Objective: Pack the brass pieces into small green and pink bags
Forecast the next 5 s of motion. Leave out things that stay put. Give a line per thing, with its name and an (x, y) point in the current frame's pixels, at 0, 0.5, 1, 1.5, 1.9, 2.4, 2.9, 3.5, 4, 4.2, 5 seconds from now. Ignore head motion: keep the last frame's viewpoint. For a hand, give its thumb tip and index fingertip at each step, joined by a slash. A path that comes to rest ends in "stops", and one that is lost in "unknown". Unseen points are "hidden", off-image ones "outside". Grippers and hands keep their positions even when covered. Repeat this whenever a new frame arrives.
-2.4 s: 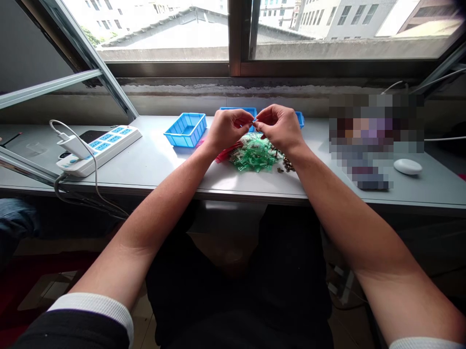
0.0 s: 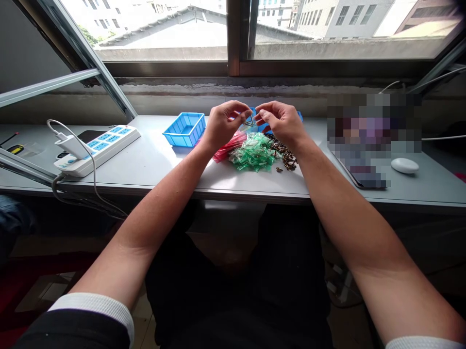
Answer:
small green plastic bag: (252, 118) (254, 113) (253, 118) (252, 115) (250, 114) (252, 116) (251, 112) (249, 110) (239, 99) (226, 97) (230, 116)
left hand: (251, 112)/(250, 117) (252, 116)/(247, 111) (242, 114)/(247, 114) (246, 120)/(248, 109) (241, 117)/(248, 115) (256, 113)/(251, 118) (249, 110)/(245, 107) (261, 117)/(251, 117) (237, 96)/(231, 97) (225, 95)/(224, 100) (235, 128)/(233, 119)
right hand: (251, 112)/(255, 115) (248, 113)/(260, 115) (254, 116)/(257, 117) (250, 120)/(258, 114) (260, 118)/(257, 117) (251, 117)/(256, 116) (255, 115)/(258, 114) stops

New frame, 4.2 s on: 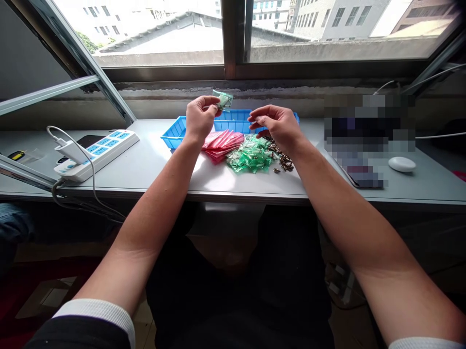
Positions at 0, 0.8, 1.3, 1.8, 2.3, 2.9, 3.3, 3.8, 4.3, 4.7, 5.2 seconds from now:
small green plastic bag: (223, 100) (227, 118) hidden hidden hidden hidden hidden hidden hidden hidden hidden
small brass piece: hidden hidden hidden hidden (263, 123) (249, 124) stops
left hand: (221, 98)/(221, 103) (233, 131)/(230, 121) (229, 126)/(227, 122) (230, 123)/(232, 121) (236, 119)/(242, 117) (248, 126)/(250, 121) (249, 124)/(248, 122) (249, 125)/(250, 124) (257, 116)/(247, 125) (250, 124)/(249, 123) (248, 125)/(248, 120)
right hand: (253, 119)/(251, 117) (251, 118)/(251, 118) (267, 122)/(260, 120) (274, 139)/(266, 139) (262, 127)/(259, 124) (244, 127)/(247, 120) (245, 121)/(245, 114) (245, 129)/(243, 121) (240, 123)/(247, 121) (246, 124)/(245, 121) (241, 125)/(245, 120)

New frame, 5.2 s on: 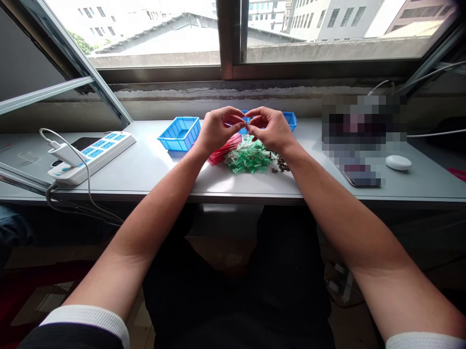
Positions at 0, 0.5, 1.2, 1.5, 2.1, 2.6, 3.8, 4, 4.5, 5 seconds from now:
small brass piece: (246, 123) (247, 125) (247, 125) (247, 123) (246, 125) (246, 124) (255, 119) (253, 120) (254, 121) hidden
left hand: (245, 126)/(245, 120) (252, 124)/(246, 127) (242, 131)/(247, 129) (242, 127)/(247, 123) (249, 125)/(245, 127) (243, 129)/(245, 123) (229, 136)/(226, 129) (223, 133)/(227, 126) (222, 135)/(219, 135) (241, 118)/(243, 117)
right hand: (237, 126)/(241, 120) (237, 126)/(245, 125) (238, 127)/(248, 124) (242, 131)/(243, 126) (236, 129)/(244, 126) (236, 129)/(243, 126) (253, 124)/(253, 122) (255, 124)/(251, 124) (255, 124)/(253, 126) (238, 129)/(240, 118)

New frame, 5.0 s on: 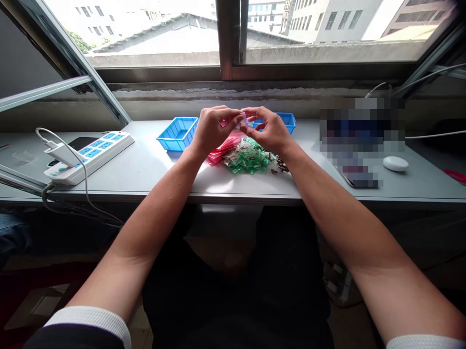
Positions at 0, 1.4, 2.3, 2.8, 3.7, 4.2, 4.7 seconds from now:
small pink plastic bag: (240, 120) (248, 108) (244, 111) (182, 100) (180, 122) (181, 127) (181, 132)
left hand: (240, 118)/(243, 117) (234, 114)/(235, 108) (239, 113)/(236, 106) (201, 102)/(191, 99) (176, 114)/(172, 114) (175, 113)/(169, 118) (172, 121)/(170, 121)
right hand: (237, 130)/(239, 119) (249, 116)/(253, 112) (251, 111)/(253, 111) (255, 110)/(256, 114) (258, 114)/(257, 116) stops

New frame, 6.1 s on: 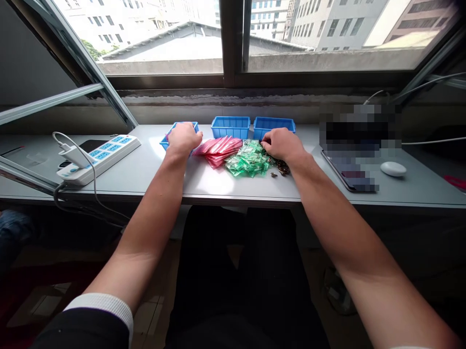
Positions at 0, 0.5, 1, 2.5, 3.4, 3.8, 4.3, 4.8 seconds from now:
left hand: (199, 134)/(194, 133) (198, 133)/(193, 117) (256, 130)/(262, 128) (261, 119)/(258, 120) (260, 117)/(257, 118) (263, 125)/(260, 126) (257, 132)/(258, 119) (264, 124)/(260, 125)
right hand: (264, 143)/(262, 145) (266, 147)/(258, 147) (266, 147)/(260, 149) (250, 126)/(255, 124) (252, 127)/(255, 123) (256, 132)/(257, 127) (247, 129)/(255, 127) (253, 131)/(256, 127)

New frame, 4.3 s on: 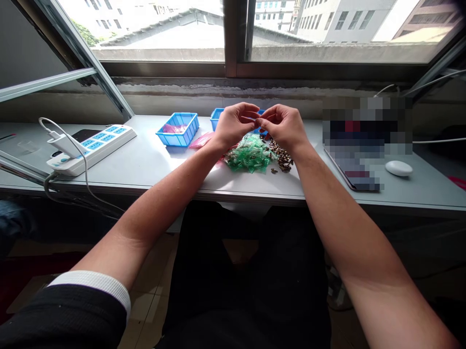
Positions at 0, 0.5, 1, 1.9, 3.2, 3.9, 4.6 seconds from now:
small brass piece: (258, 118) (260, 119) (259, 118) (259, 120) (261, 119) (256, 120) (274, 100)
left hand: (258, 126)/(260, 112) (266, 116)/(262, 118) (257, 125)/(258, 107) (257, 127)/(260, 114) (259, 124)/(261, 120) (253, 128)/(255, 119) (255, 120)/(256, 118)
right hand: (247, 121)/(257, 120) (253, 124)/(257, 120) (250, 123)/(259, 118) (254, 121)/(260, 119) (254, 119)/(261, 118) (248, 123)/(255, 123) (265, 99)/(271, 110)

